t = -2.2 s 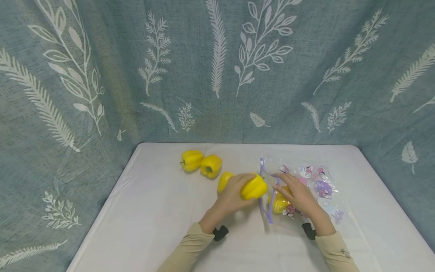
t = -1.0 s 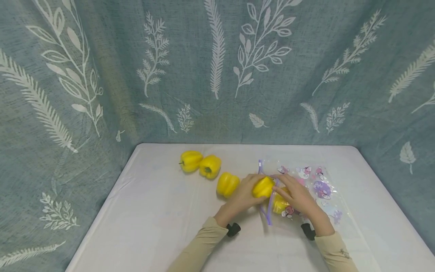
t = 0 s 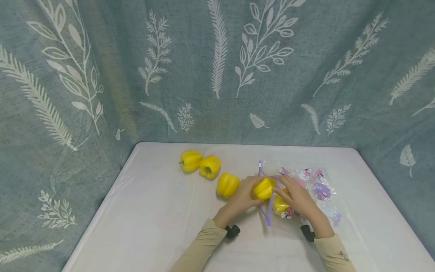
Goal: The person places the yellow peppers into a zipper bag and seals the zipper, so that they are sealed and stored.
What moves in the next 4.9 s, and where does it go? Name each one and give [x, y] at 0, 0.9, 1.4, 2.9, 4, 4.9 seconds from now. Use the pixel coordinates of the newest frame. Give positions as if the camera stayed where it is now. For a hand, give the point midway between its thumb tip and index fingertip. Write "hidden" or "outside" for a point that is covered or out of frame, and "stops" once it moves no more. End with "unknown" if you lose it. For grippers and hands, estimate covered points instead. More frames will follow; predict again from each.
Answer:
yellow bell pepper: [264, 189] [263, 187] [265, 187] [268, 185] [273, 186] [276, 187]

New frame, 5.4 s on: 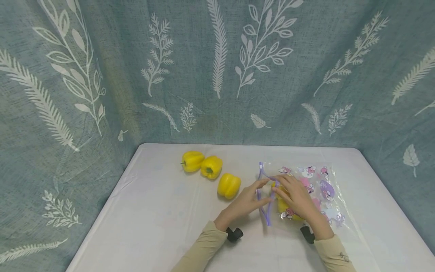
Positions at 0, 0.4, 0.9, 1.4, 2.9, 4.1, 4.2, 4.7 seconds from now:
left hand: [260, 187] [251, 182] [242, 174] [225, 165] [185, 154] [180, 156] [180, 156] [184, 154]

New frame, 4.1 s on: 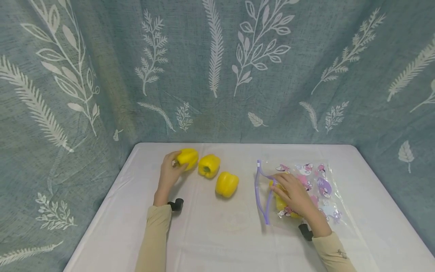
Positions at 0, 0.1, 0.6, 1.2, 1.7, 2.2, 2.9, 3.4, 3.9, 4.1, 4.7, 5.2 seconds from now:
yellow bell pepper: [188, 159] [187, 158] [191, 155] [198, 151] [206, 154] [214, 159] [230, 166] [242, 174] [252, 183] [256, 187] [261, 197] [264, 200]
left hand: [177, 157] [177, 156] [181, 155] [188, 153] [196, 156] [203, 160] [217, 168] [229, 174] [238, 182] [241, 186] [249, 195] [251, 197]

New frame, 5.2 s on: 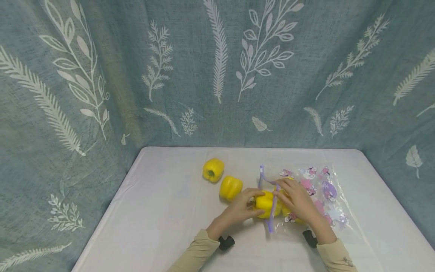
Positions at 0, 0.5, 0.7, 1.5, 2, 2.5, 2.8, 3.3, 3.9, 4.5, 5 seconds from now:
yellow bell pepper: [268, 204] [272, 208] [274, 209] [274, 209] [274, 209] [274, 209] [275, 209] [280, 213] [283, 216] stops
left hand: [254, 200] [259, 203] [260, 205] [256, 204] [253, 202] [251, 202] [252, 204] [257, 207] [260, 209] [260, 205] [253, 198]

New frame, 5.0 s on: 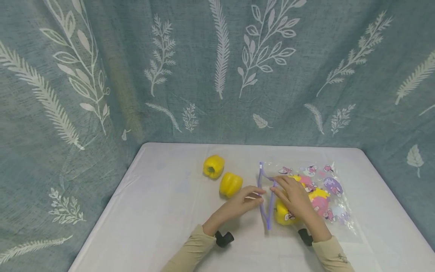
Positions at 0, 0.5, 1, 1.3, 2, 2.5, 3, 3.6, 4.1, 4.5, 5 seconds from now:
yellow bell pepper: [213, 167] [213, 167] [213, 167] [213, 167] [215, 167] [215, 166] [214, 166] [214, 165] [214, 164] [216, 163] [224, 164]
left hand: [253, 195] [241, 190] [221, 176] [213, 169] [206, 163] [208, 163] [208, 163] [207, 163] [207, 163] [207, 162] [215, 164]

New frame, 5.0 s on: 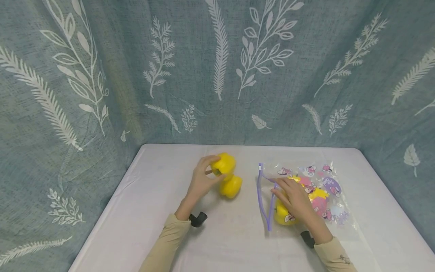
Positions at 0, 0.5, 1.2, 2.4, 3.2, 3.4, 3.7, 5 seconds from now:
yellow bell pepper: [224, 165] [236, 171] [247, 181] [257, 193] [262, 195] [264, 195] stops
left hand: [215, 165] [224, 171] [234, 181] [246, 192] [254, 193] [255, 193] [254, 192] [250, 190]

